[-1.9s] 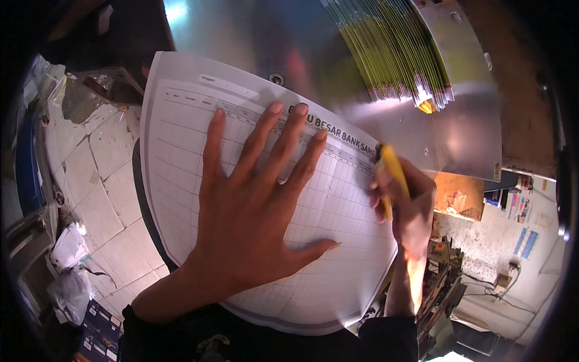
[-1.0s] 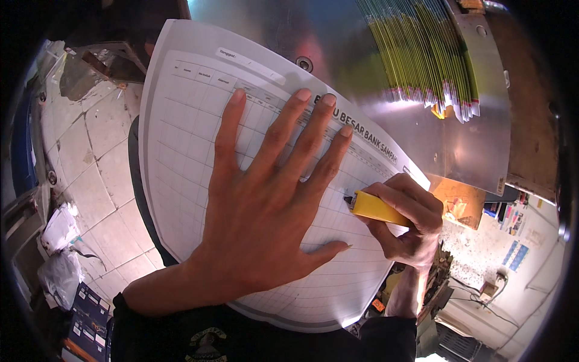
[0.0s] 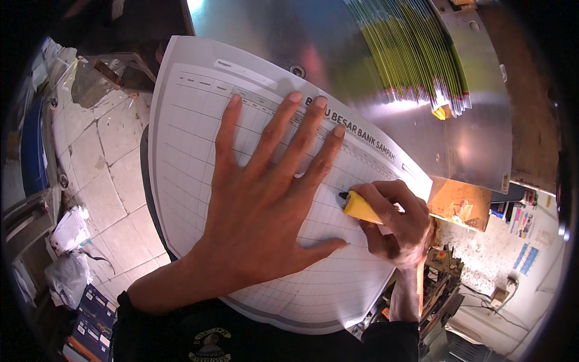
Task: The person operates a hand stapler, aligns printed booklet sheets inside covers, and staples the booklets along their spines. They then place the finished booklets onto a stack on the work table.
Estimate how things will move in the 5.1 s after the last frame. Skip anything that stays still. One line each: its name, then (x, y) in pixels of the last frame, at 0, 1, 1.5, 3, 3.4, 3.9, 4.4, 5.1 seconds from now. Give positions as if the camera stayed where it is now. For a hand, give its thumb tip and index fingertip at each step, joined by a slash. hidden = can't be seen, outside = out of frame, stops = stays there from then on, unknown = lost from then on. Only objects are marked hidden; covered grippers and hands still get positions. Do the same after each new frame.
blue and green booklet with ledger pages: (288, 186) (286, 186) (300, 197) (312, 196) (301, 191) stops
yellow hand stapler: (365, 208) (359, 213) (421, 225) (361, 268) (360, 267) (360, 267) (355, 269) (363, 264)
right hand: (355, 218)/(358, 186) (343, 234)/(348, 198) (397, 233)/(418, 204) (347, 270)/(356, 249) (350, 272)/(354, 249) (345, 274)/(353, 248) stops

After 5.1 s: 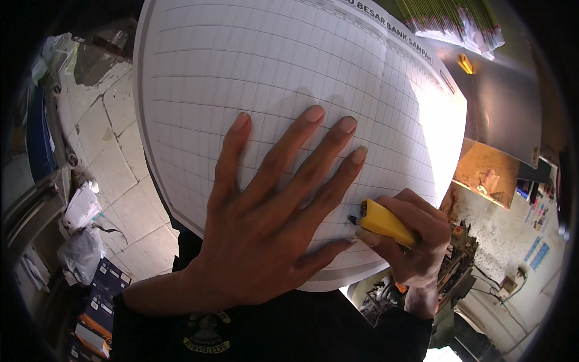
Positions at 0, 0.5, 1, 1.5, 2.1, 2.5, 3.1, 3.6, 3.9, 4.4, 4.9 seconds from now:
blue and green booklet with ledger pages: (308, 127) (307, 128) (298, 134) (305, 132) (302, 133) (318, 135) (414, 216) hidden (354, 69) (303, 136) (291, 158)
yellow hand stapler: (385, 223) (387, 239) (376, 235) (369, 233) (356, 247) (416, 249) (513, 264) (500, 288) (491, 322) (370, 239) (362, 262)
left hand: (340, 243)/(348, 168) (336, 240)/(349, 164) (343, 246)/(351, 167) (340, 246)/(350, 167) (343, 270)/(349, 162) (328, 276)/(346, 161) (300, 323)/(374, 305) unknown
right hand: (361, 231)/(373, 200) (371, 237)/(379, 208) (370, 238)/(370, 209) (362, 236)/(368, 207) (338, 259)/(346, 231) (386, 272)/(408, 234) (518, 259)/(525, 241) (505, 283)/(515, 269) (498, 305)/(510, 282) (347, 244)/(363, 216) (351, 262)/(355, 242)

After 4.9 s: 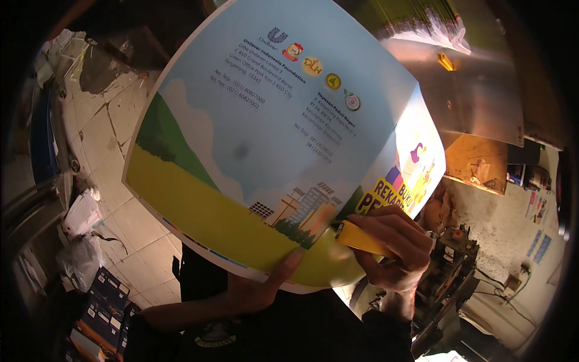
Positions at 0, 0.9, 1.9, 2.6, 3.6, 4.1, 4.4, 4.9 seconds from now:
blue and green booklet with ledger pages: (294, 149) (290, 142) (317, 151) (306, 169) (301, 161) (299, 154) (294, 157) (309, 169)
yellow hand stapler: (364, 239) (370, 228) (378, 159) (341, 169) (384, 178) (389, 176) (404, 148) (440, 108)
left hand: (295, 261)/(291, 238) (295, 259)/(292, 235) (319, 235)/(358, 227) (283, 275)/(302, 257) (346, 173)/(377, 113) (347, 175)/(376, 127) (347, 176)/(374, 115) (332, 160)/(375, 130)
right hand: (353, 243)/(355, 215) (352, 247)/(356, 211) (372, 162)/(369, 136) (334, 184)/(338, 150) (375, 185)/(390, 152) (378, 175)/(387, 143) (395, 148)/(393, 125) (397, 118)/(416, 98)

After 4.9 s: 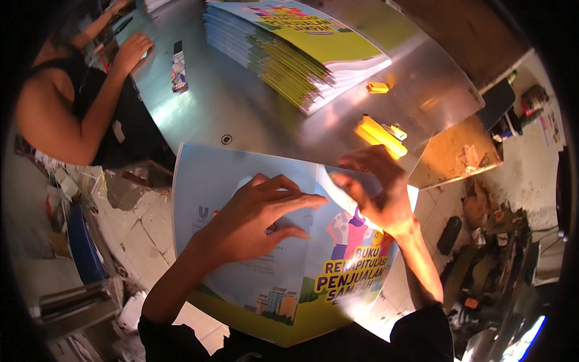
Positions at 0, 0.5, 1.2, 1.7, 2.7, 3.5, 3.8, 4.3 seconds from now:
blue and green booklet with ledger pages: (299, 244) (303, 244) (325, 239) (375, 206) (321, 24) (367, 19) stops
left hand: (300, 236)/(321, 201) (309, 208)/(339, 193) (304, 288)/(286, 219) (315, 295)/(283, 210) (249, 11)/(207, 27) (291, 24)/(250, 6) (345, 30)/outside (400, 166)/(422, 154)
right hand: (343, 177)/(350, 151) (338, 195)/(336, 164) (320, 181)/(326, 160) (455, 193)/(455, 161) (342, 159)/(342, 155) unknown

